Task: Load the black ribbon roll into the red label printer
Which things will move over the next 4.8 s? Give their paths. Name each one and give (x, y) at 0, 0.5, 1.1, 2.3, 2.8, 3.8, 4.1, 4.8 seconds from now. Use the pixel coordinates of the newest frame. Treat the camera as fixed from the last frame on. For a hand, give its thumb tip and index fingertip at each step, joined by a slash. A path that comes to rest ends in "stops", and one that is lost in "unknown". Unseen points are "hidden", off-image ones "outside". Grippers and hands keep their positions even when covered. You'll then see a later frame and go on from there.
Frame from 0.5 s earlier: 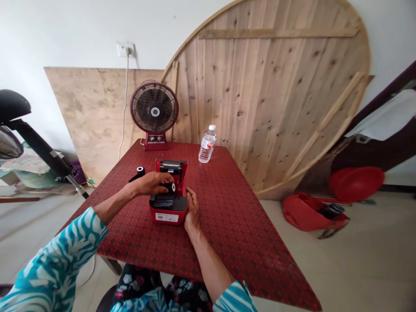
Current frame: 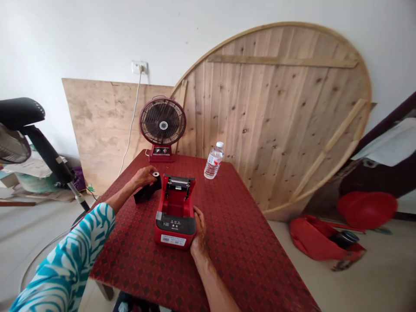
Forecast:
black ribbon roll with white core: (145, 191) (145, 191) (143, 186) (177, 209) (177, 210) hidden hidden hidden
left hand: (154, 180)/(157, 175) (146, 180)/(148, 175) (146, 189)/(149, 184) (173, 215)/(176, 216) (174, 231)/(176, 231) (162, 222)/(163, 207) (157, 217)/(161, 208) (159, 213)/(162, 197)
right hand: (196, 213)/(192, 207) (195, 213)/(192, 207) (194, 212)/(191, 206) (194, 212)/(190, 205) (195, 211)/(191, 205) (193, 205)/(193, 197) (193, 206)/(193, 199) (195, 210)/(192, 205)

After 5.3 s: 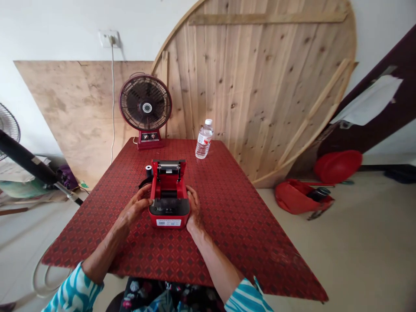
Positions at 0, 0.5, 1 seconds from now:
left hand: (152, 201)/(156, 184) (171, 190)/(176, 192) (170, 195)/(176, 194)

